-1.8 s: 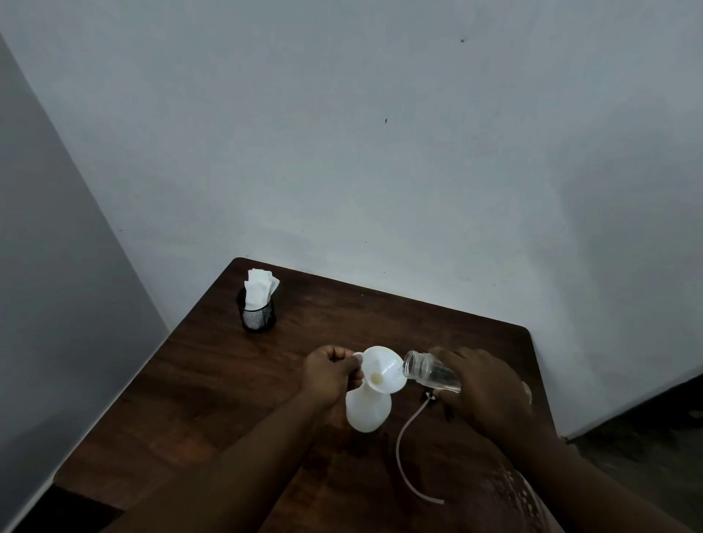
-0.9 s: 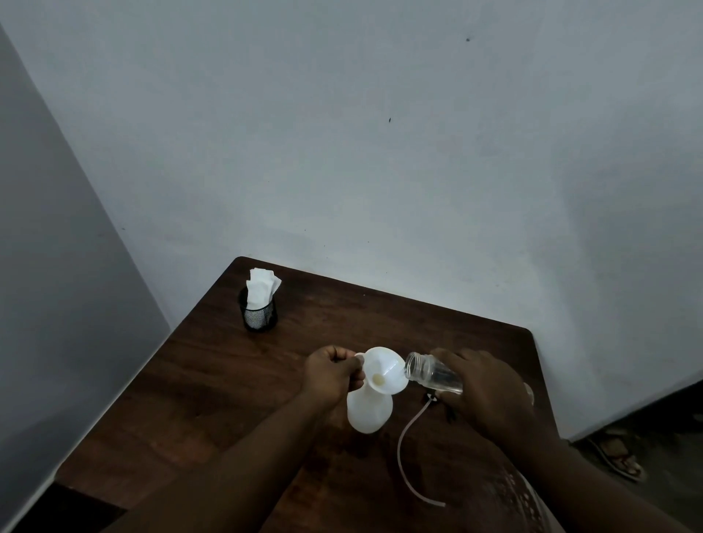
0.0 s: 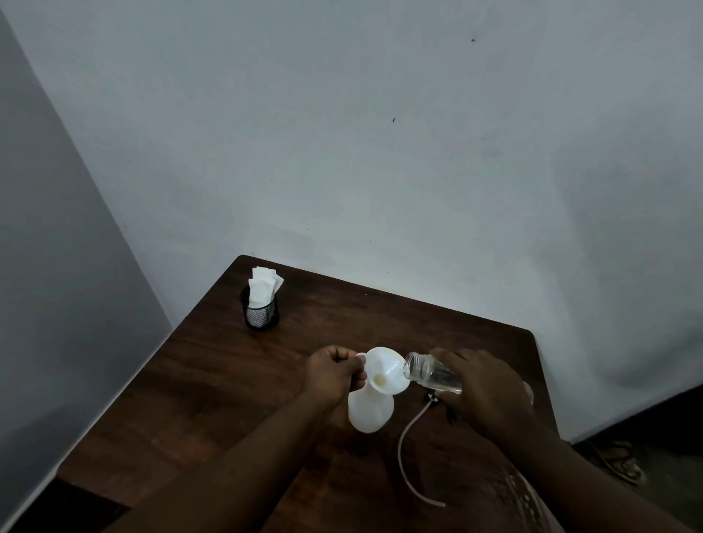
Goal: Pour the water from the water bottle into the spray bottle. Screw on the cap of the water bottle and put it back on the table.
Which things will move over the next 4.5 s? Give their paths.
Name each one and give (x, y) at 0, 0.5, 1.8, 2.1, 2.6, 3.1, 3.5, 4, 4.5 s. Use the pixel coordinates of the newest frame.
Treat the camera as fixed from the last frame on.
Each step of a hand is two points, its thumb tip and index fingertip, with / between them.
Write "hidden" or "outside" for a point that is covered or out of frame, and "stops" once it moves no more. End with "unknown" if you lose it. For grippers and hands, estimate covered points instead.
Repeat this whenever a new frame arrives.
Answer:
clear water bottle: (442, 376) (442, 377) (441, 379) (440, 378) (439, 378) (443, 391) (443, 399) (448, 397) (461, 390)
purple bottle cap: hidden hidden hidden hidden hidden hidden hidden (409, 431) (431, 347)
left hand: (360, 360)/(358, 364) (360, 360)/(358, 365) (360, 362)/(359, 365) (360, 361)/(359, 366) (352, 349)/(353, 367) (320, 435)/(312, 399) (317, 442)/(320, 414) (429, 455)/(417, 418) (449, 359)/(421, 345)
right hand: (436, 402)/(435, 357) (437, 402)/(435, 357) (437, 404)/(434, 359) (434, 402)/(432, 358) (427, 398)/(425, 355) (423, 400)/(434, 364) (421, 405)/(432, 373) (428, 403)/(440, 372) (439, 387)/(454, 357)

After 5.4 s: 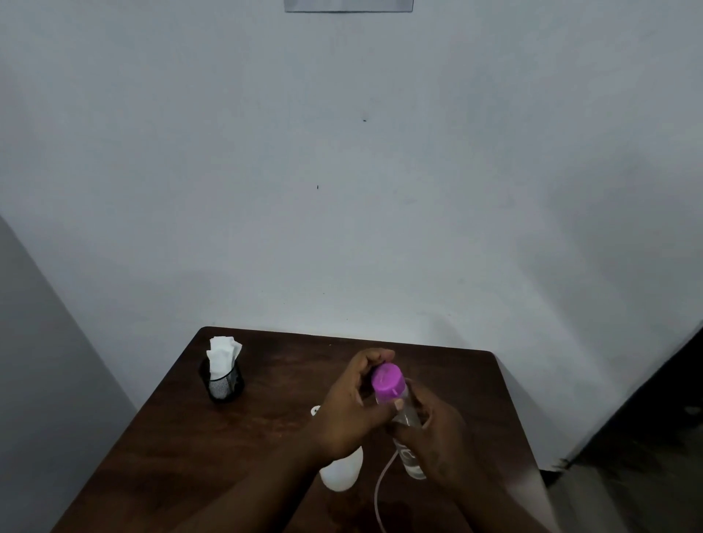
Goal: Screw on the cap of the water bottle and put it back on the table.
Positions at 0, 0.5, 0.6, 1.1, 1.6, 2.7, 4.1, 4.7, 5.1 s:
left hand: (403, 403)/(391, 356) (401, 388)/(386, 359) (401, 390)/(393, 356) (407, 389)/(391, 356) (412, 386)/(392, 351) (403, 373)/(385, 351) (405, 382)/(373, 360) (404, 381)/(363, 361) (390, 377)/(377, 360)
right hand: (384, 419)/(392, 395) (378, 413)/(392, 393) (378, 417)/(389, 387) (385, 406)/(398, 379) (387, 409)/(397, 386) (381, 411)/(394, 378) (378, 417)/(392, 381) (377, 420)/(388, 386) (372, 403)/(388, 381)

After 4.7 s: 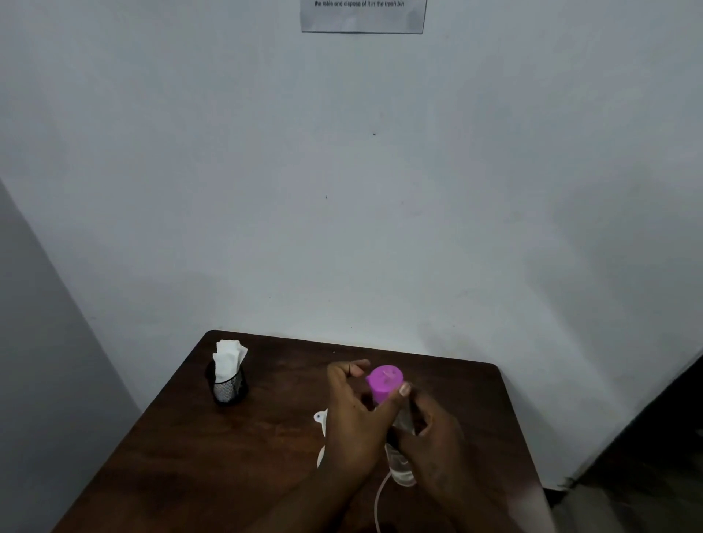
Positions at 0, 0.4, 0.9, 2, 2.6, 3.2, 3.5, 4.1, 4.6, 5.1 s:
clear water bottle: (401, 424) (400, 423) (400, 425) (399, 427) (399, 427) (400, 426) (400, 424) (401, 423) (400, 412) (346, 345)
purple bottle cap: (386, 381) (389, 380) (389, 383) (387, 387) (385, 386) (384, 382) (384, 381) (388, 379) (397, 366) (347, 308)
left hand: (407, 388)/(367, 367) (393, 384)/(381, 366) (394, 392)/(384, 365) (396, 395)/(384, 364) (406, 388)/(376, 366) (405, 391)/(377, 368) (406, 389)/(371, 359) (406, 387)/(384, 361) (404, 386)/(396, 357) (340, 325)/(342, 301)
right hand: (379, 426)/(391, 393) (375, 409)/(392, 388) (377, 424)/(391, 403) (373, 425)/(388, 397) (375, 425)/(388, 393) (379, 421)/(390, 387) (374, 422)/(388, 387) (378, 419)/(389, 383) (385, 407)/(391, 370) (340, 348)/(350, 319)

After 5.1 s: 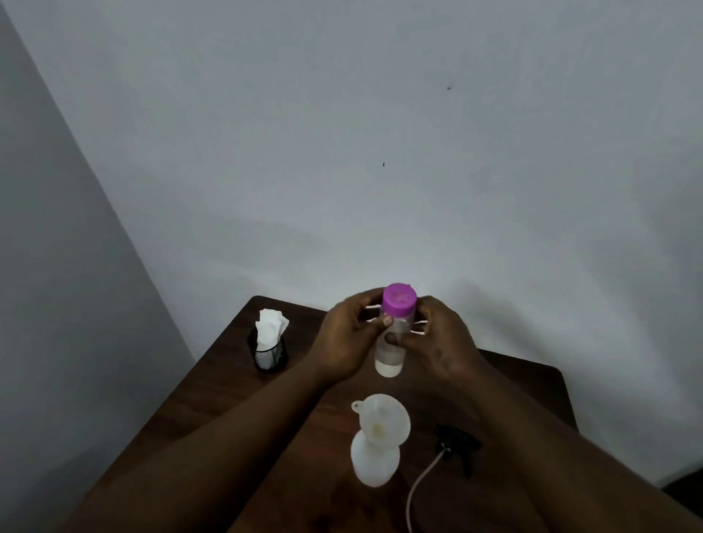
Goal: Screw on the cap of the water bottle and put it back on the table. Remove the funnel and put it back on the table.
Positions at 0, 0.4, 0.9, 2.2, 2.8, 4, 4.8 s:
clear water bottle: (393, 339) (343, 335) (326, 351) stops
purple bottle cap: (399, 299) (345, 300) (323, 320) stops
white plastic funnel: (384, 420) (384, 420) (384, 420) (382, 416) (380, 408) (387, 380) (387, 386)
left hand: (388, 316)/(392, 288) (339, 314)/(337, 293) (318, 335)/(315, 319) (349, 426)/(363, 411) (350, 412)/(359, 402) (368, 374)/(370, 370) (367, 381)/(373, 378)
right hand: (386, 340)/(399, 308) (336, 331)/(346, 300) (320, 342)/(324, 318) (399, 443)/(397, 426) (399, 432)/(397, 413) (402, 378)/(405, 387) (398, 380)/(403, 394)

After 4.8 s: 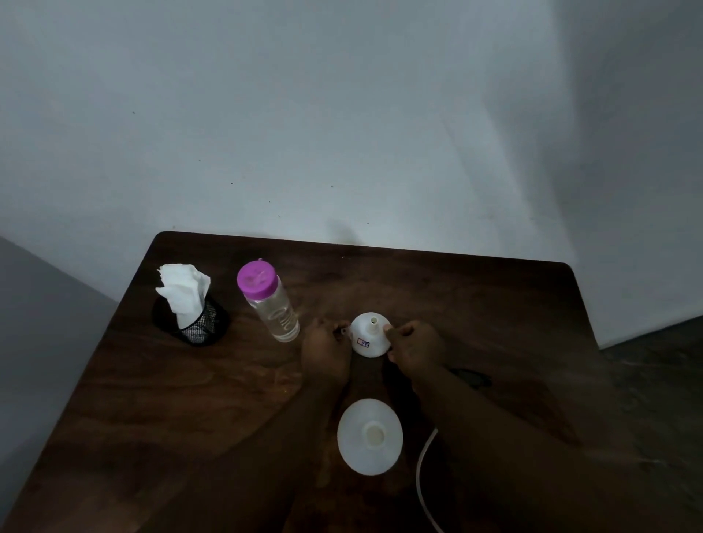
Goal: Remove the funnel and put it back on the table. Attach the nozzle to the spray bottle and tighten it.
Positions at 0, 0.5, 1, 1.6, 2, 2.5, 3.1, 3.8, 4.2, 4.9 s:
black spray nozzle with tube: (468, 379) (468, 379) (480, 418) (509, 409) (622, 415) (557, 392) (480, 405) (377, 491) (374, 471) (398, 499)
left hand: (342, 333)/(349, 325) (349, 360)/(349, 350) (346, 421)/(349, 418) (339, 440)/(347, 438) (343, 443)/(359, 454) (335, 456)/(353, 471) (364, 455)/(372, 445) (365, 407)/(383, 407) (385, 427)/(389, 412) (352, 447)/(371, 427)
right hand: (383, 324)/(392, 339) (428, 351)/(437, 359) (424, 425)/(447, 418) (464, 412)/(468, 416) (511, 384)/(508, 383) (477, 377)/(478, 376) (409, 405)/(419, 411) unknown

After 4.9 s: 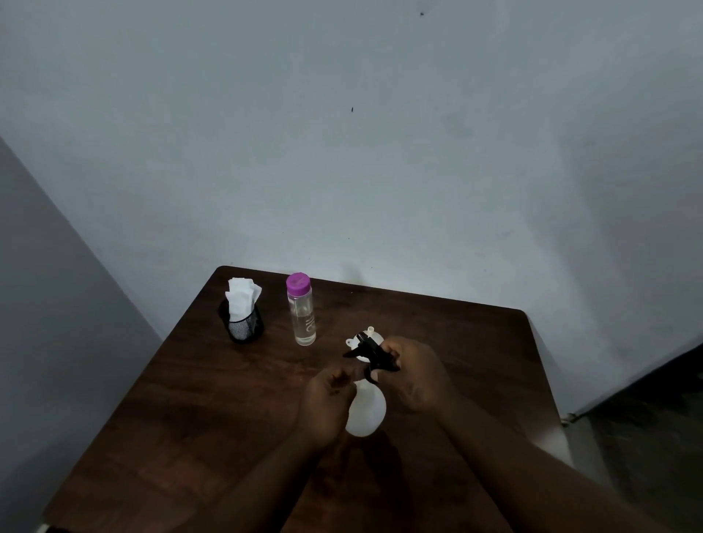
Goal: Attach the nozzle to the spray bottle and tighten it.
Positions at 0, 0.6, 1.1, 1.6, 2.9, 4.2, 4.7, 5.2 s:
black spray nozzle with tube: (373, 354) (361, 373) (361, 375) (358, 379) (359, 375) (359, 372) stops
left hand: (351, 384)/(364, 371) (369, 398)/(357, 382) (370, 394)/(361, 379) (375, 391)/(352, 393) (366, 401)/(354, 381) (365, 401)/(355, 385) (348, 380)/(354, 372) (364, 402)/(355, 381)
right hand: (373, 376)/(379, 363) (366, 387)/(361, 372) (366, 388)/(362, 372) (365, 396)/(359, 375) (360, 389)/(359, 368) (356, 395)/(368, 377) (347, 392)/(367, 374) (353, 387)/(367, 372)

